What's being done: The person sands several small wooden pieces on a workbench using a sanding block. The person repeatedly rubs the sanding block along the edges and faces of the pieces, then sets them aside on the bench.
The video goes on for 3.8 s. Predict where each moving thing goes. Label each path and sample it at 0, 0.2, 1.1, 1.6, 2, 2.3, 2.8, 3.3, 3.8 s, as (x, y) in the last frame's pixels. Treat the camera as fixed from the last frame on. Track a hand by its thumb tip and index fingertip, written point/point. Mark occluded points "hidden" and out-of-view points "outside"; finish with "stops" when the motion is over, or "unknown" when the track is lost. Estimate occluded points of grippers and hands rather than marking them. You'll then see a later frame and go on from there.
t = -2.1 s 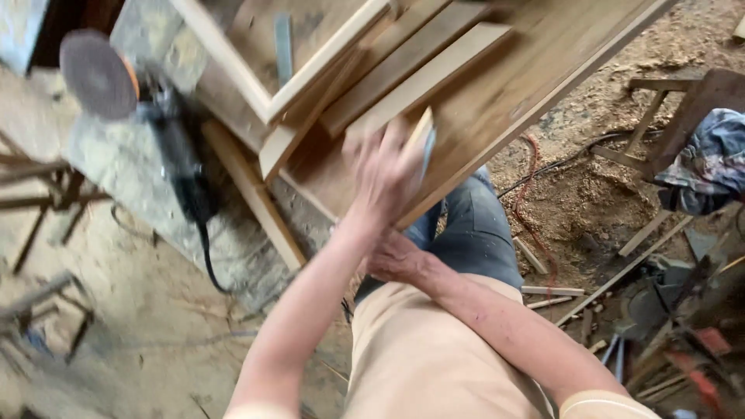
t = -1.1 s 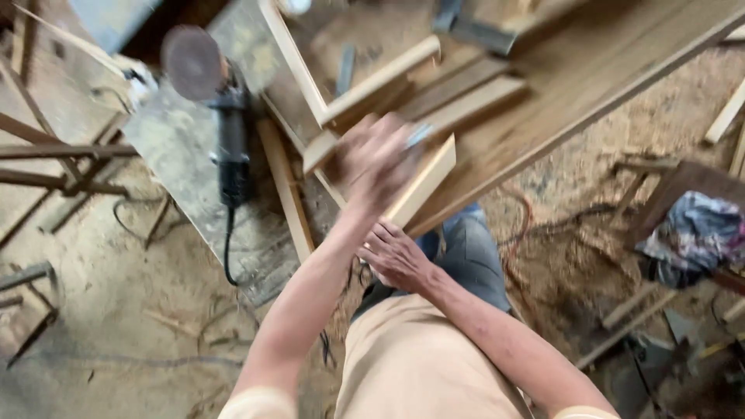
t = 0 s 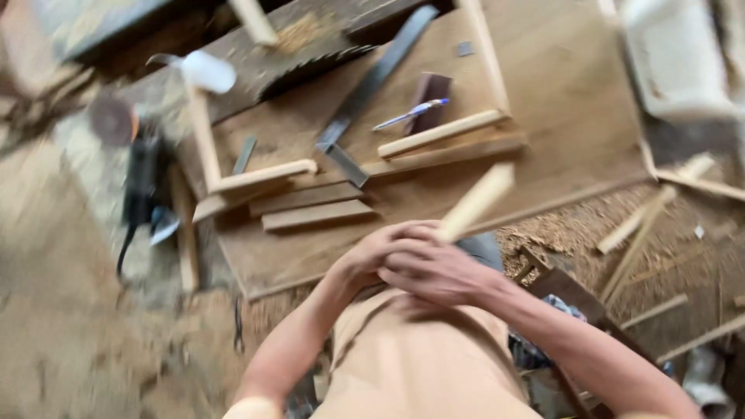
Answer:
mitred wooden piece: (468, 209) (484, 219) (443, 204) (427, 208) (427, 208) (427, 208) (424, 211) (451, 198) (460, 202)
mitred wooden piece: (317, 214) (317, 214) (426, 190) (421, 189) (421, 189) (423, 190) (309, 248) stops
mitred wooden piece: (306, 198) (306, 198) (306, 198) (306, 198) (306, 198) (306, 198) (306, 198) (349, 205) (451, 185)
left hand: (426, 264)/(437, 235) (448, 234)/(478, 212) (413, 202)/(411, 187) (434, 223)/(435, 216) (388, 234)/(384, 220) (394, 205)/(395, 196) (276, 235)/(277, 223) (330, 221)/(334, 202) (430, 199)/(431, 193)
right hand: (391, 305)/(381, 284) (489, 233)/(465, 204) (471, 204)/(496, 160) (463, 201)/(487, 163) (458, 200)/(484, 166) (459, 200)/(482, 167) (461, 201)/(471, 181) (503, 193)/(508, 181) (492, 199)/(515, 169)

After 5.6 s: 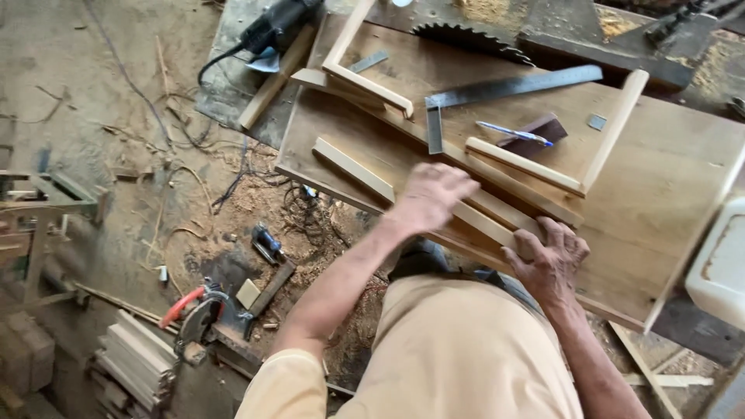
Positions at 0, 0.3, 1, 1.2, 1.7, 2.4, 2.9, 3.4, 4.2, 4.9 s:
mitred wooden piece: (480, 222) (465, 217) stops
mitred wooden piece: (355, 170) (355, 170) (355, 170) (355, 170) (347, 163) (347, 157) (349, 158) (348, 155) (356, 155) (356, 155)
mitred wooden piece: (491, 204) (474, 201) stops
mitred wooden piece: (335, 88) (343, 86) (352, 180) (349, 175) (312, 181) (343, 178) (346, 177) (342, 176) (334, 179) (319, 183)
left hand: (429, 205)/(453, 180) (309, 104)/(316, 70) (319, 153)/(328, 146) (314, 149)/(327, 144) (328, 188)/(325, 193) (347, 182)/(347, 202) (345, 183)/(349, 200) (329, 184)/(331, 177) (330, 176)/(328, 164) (314, 179)/(317, 171)
right hand: (504, 249)/(518, 234) (505, 248)/(516, 236) (483, 236)/(493, 222) (440, 226)/(450, 217) (370, 188)/(367, 178) (369, 184)/(367, 184) (366, 188)/(369, 180) (364, 188)/(368, 171) (409, 165)/(411, 158) (396, 223)/(396, 216)

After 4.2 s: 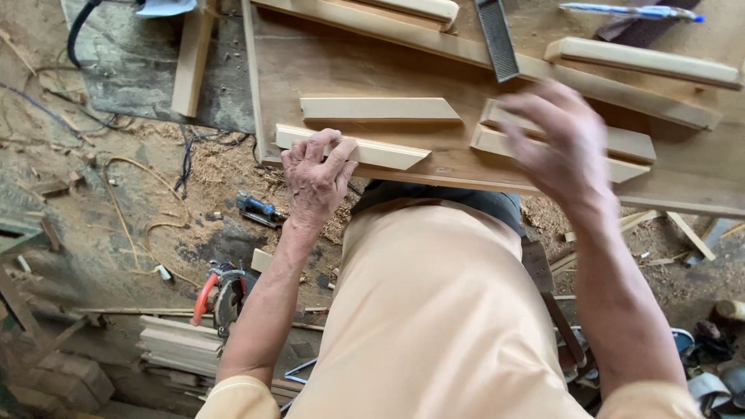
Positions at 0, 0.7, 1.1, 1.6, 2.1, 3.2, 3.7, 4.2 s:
mitred wooden piece: (353, 148) (332, 158) (345, 161) (430, 182) (693, 177) outside outside (744, 192)
left hand: (357, 154)/(353, 141) (334, 163)/(334, 151) (362, 172)/(365, 157) (438, 193)/(448, 176) (558, 240)/(575, 227) (576, 192)/(609, 177) (585, 166)/(615, 156) (574, 161)/(607, 149)
right hand: (496, 118)/(498, 107) (476, 195)/(475, 187) (430, 191)/(426, 185) (452, 213)/(454, 192) (681, 202)/(718, 163) outside (724, 225)/(727, 183) (676, 198)/(676, 180)

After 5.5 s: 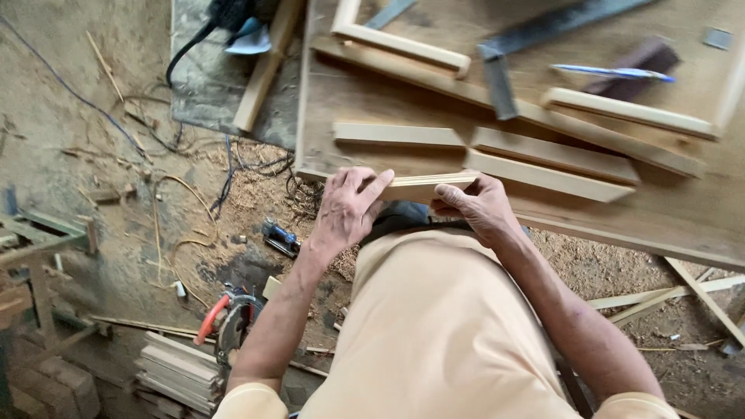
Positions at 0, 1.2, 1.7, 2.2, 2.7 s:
mitred wooden piece: (398, 135) (398, 135) (398, 135) (382, 105) (719, 233)
mitred wooden piece: (410, 186) (375, 165) (372, 168) (390, 174) (390, 174)
left hand: (385, 197)/(392, 172) (312, 165)/(304, 148) (326, 166)/(318, 152) (376, 127)/(374, 109) (695, 250)/(706, 235)
right hand: (439, 186)/(446, 186) (361, 163)/(353, 151) (384, 176)/(385, 162) (500, 213)/(505, 203) outside

